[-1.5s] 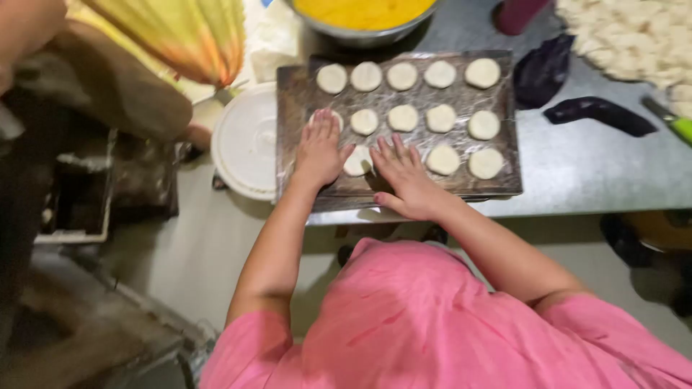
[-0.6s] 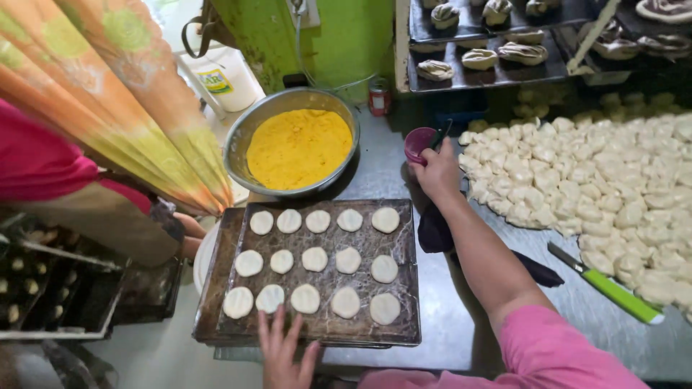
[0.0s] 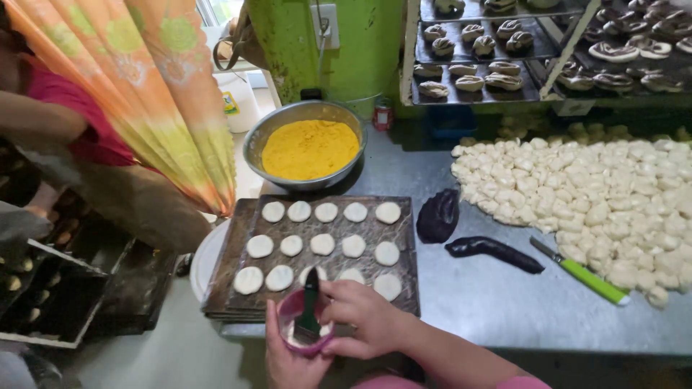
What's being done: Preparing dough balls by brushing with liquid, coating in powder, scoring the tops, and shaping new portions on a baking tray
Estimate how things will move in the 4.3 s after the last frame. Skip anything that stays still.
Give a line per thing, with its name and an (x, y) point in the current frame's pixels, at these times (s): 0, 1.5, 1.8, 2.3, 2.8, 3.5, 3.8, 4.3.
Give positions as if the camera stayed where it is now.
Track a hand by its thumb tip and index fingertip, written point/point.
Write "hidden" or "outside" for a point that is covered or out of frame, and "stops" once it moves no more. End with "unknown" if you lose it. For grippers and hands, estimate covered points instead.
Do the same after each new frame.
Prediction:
pink plastic cup: (305, 323) (268, 312) (241, 296) (178, 285) (195, 273) (139, 291) (138, 296) (147, 299)
green-handled pastry brush: (309, 307) (340, 279) (249, 295) (296, 264) hidden hidden hidden (416, 239)
left hand: (337, 347)/(267, 305) (285, 330)/(210, 297) (255, 315)/(199, 273) (199, 303)/(141, 257) (202, 293)/(166, 242) (154, 309)/(106, 264) (153, 317)/(104, 268) (161, 318)/(117, 273)
right hand: (325, 349)/(322, 323) (375, 247)/(375, 255) (285, 329)/(283, 318) (321, 252)/(325, 256) (336, 297)/(345, 279) (364, 250)/(369, 233) (199, 231)/(210, 233) (429, 222)/(431, 225)

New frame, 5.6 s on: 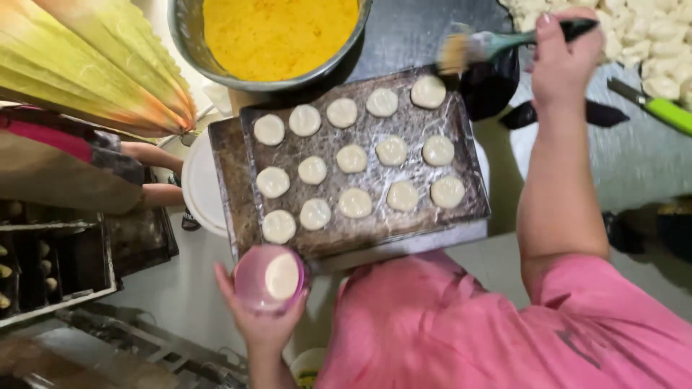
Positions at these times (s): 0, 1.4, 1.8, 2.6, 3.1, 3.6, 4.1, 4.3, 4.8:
pink plastic cup: (269, 279) (394, 182) (428, 20) outside stops
green-handled pastry brush: (503, 42) (436, 172) outside outside stops
metal bowl of yellow powder: (270, 30) (270, 30) (270, 30) (270, 30) (270, 30) (274, 0) (384, 86) (538, 147) (621, 190)
dark purple dough log: (589, 112) (589, 112) (573, 107) (589, 97) (579, 90) (584, 92) (584, 92) hidden hidden
left hand: (303, 295)/(215, 268) (423, 203)/(339, 142) (440, 41)/outside (578, 93)/(596, 63) (265, 78)/(230, 122) (259, 77)/(248, 64) (335, 184)/(317, 170) (448, 222)/(423, 197) (532, 229)/(508, 207)
right hand: (547, 17)/(560, 21) (446, 152)/(439, 125) (594, 128)/(633, 97) (602, 110)/(614, 85) (630, 119)/(656, 94) (618, 211)/(638, 184) (572, 256)/(608, 213) (620, 230)/(660, 203) (691, 248)/outside

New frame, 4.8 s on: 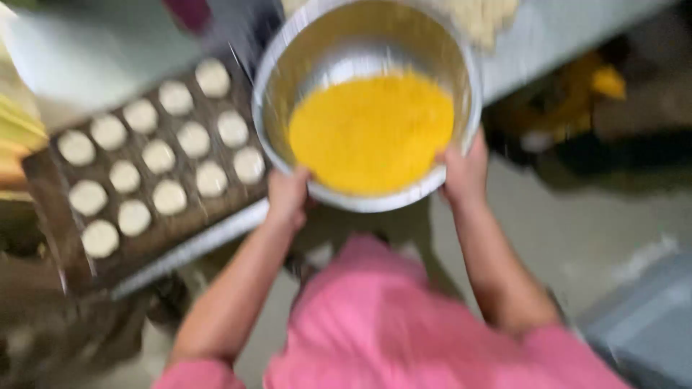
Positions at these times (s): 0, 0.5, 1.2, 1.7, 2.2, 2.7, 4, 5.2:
metal bowl of yellow powder: (368, 103) (363, 59) stops
round dough disc: (194, 139) (194, 139) (194, 139) (194, 139) (194, 139) (194, 139) (303, 56) (195, 124)
round dough disc: (231, 129) (231, 129) (231, 129) (231, 129) (231, 129) (231, 129) (355, 70) (218, 103)
round dough disc: (211, 179) (211, 179) (210, 164) (305, 58) (315, 67) (195, 133) hidden (206, 166)
round dough disc: (249, 164) (249, 164) (235, 158) (351, 34) (363, 63) (246, 112) hidden (237, 134)
left hand: (314, 158)/(301, 145) (265, 178)/(247, 165) (216, 170)/(209, 163) (304, 63)/(306, 54) (346, 91)/(329, 70) (193, 125)/(198, 119) (298, 59)/(299, 36) (177, 106)/(187, 102)
right hand: (434, 140)/(460, 96) (402, 166)/(397, 152) (232, 159)/(242, 153) (350, 57)/(346, 46) (346, 92)/(359, 67) (246, 116)/(241, 100) (340, 102)/(350, 72) (204, 96)/(215, 92)

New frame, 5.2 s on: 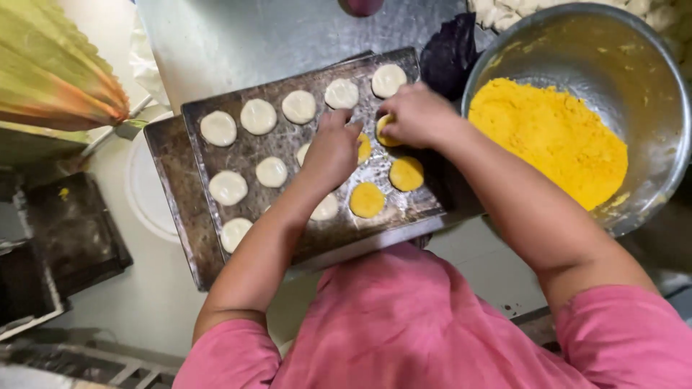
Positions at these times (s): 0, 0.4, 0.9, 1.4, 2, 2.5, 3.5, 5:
round dough disc: (258, 117) (258, 117) (258, 117) (258, 117) (258, 117) (348, 108) (531, 92) (260, 117)
round dough disc: (299, 106) (299, 106) (299, 106) (299, 106) (299, 106) (299, 106) (550, 110) (303, 105)
round dough disc: (342, 94) (353, 99) (458, 91) (513, 129) (400, 85) (345, 92) stops
round dough disc: (389, 81) (387, 86) (543, 59) (542, 105) (455, 50) (389, 77) stops
left hand: (356, 130)/(359, 124) (355, 100)/(344, 86) (456, 90)/(465, 70) (544, 170)/(510, 137) (394, 86)/(395, 72) (269, 98)/(267, 91) (524, 113)/(528, 90) (216, 125)/(212, 108)
right hand: (382, 123)/(386, 117) (383, 85)/(395, 76) (549, 65)/(544, 47) (530, 144)/(519, 113) (460, 51)/(451, 34) (334, 88)/(327, 71) (543, 159)/(542, 120) (311, 159)/(319, 143)

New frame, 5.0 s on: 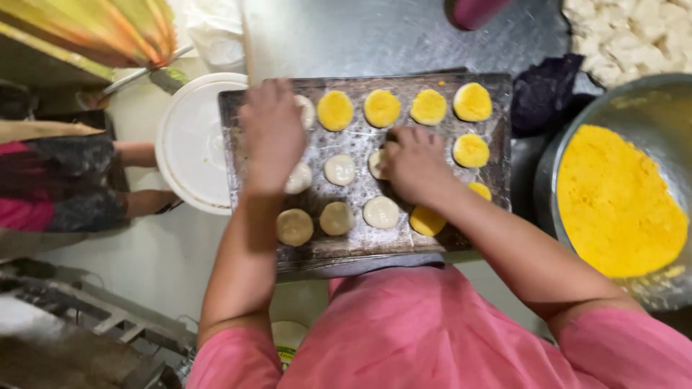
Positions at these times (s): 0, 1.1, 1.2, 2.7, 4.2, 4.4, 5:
round dough disc: (302, 111) (586, 174) (596, 179) (296, 105) stops
round dough disc: (297, 177) (297, 177) (297, 177) (303, 181) (602, 153) (397, 158) (299, 162)
round dough disc: (339, 170) (339, 170) (339, 170) (342, 180) (687, 151) (566, 150) (340, 157)
round dough disc: (381, 163) (638, 184) (635, 191) (390, 162) stops
left hand: (299, 110)/(298, 91) (610, 226)/(596, 179) (633, 232)/(601, 177) (300, 181)/(288, 163) (608, 179)/(604, 135) (406, 163)/(401, 142) (322, 194)/(313, 186)
right hand: (384, 167)/(392, 151) (622, 218)/(621, 181) (621, 230)/(618, 189) (337, 181)/(348, 171) (687, 160)/(689, 137) (559, 159)/(564, 138) (375, 194)/(388, 183)

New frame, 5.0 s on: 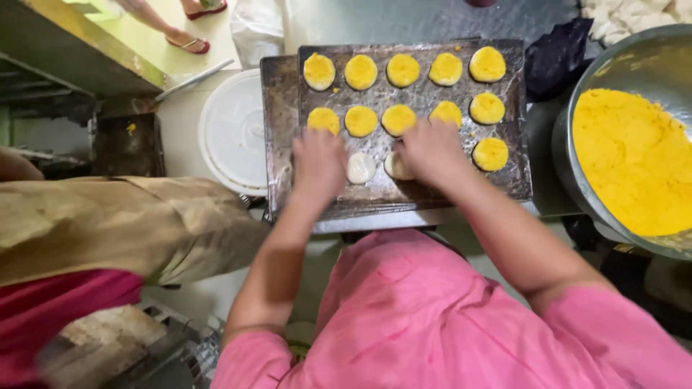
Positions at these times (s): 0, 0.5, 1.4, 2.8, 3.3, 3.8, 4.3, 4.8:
metal bowl of yellow powder: (643, 146) (643, 146) (643, 146) (643, 146) (650, 135) outside (644, 154) outside
round dough disc: (330, 173) (330, 173) (330, 173) (493, 153) (651, 164) (612, 107) (334, 179) (336, 170)
round dough disc: (360, 168) (389, 182) (675, 129) (367, 172) stops
round dough disc: (399, 165) (520, 139) outside hidden (409, 164) stops
left hand: (345, 149)/(337, 142) (386, 176)/(378, 163) (663, 146)/(646, 125) (489, 153)/(494, 128) (661, 212)/(646, 175) (606, 103)/(596, 89) (330, 168)/(322, 154) (333, 174)/(329, 152)
right hand: (394, 149)/(406, 139) (523, 147)/(517, 122) (690, 147)/(687, 127) outside (679, 223)/(674, 215) (676, 233)/(670, 212) (679, 248)/(647, 250) (480, 73)/(475, 55)

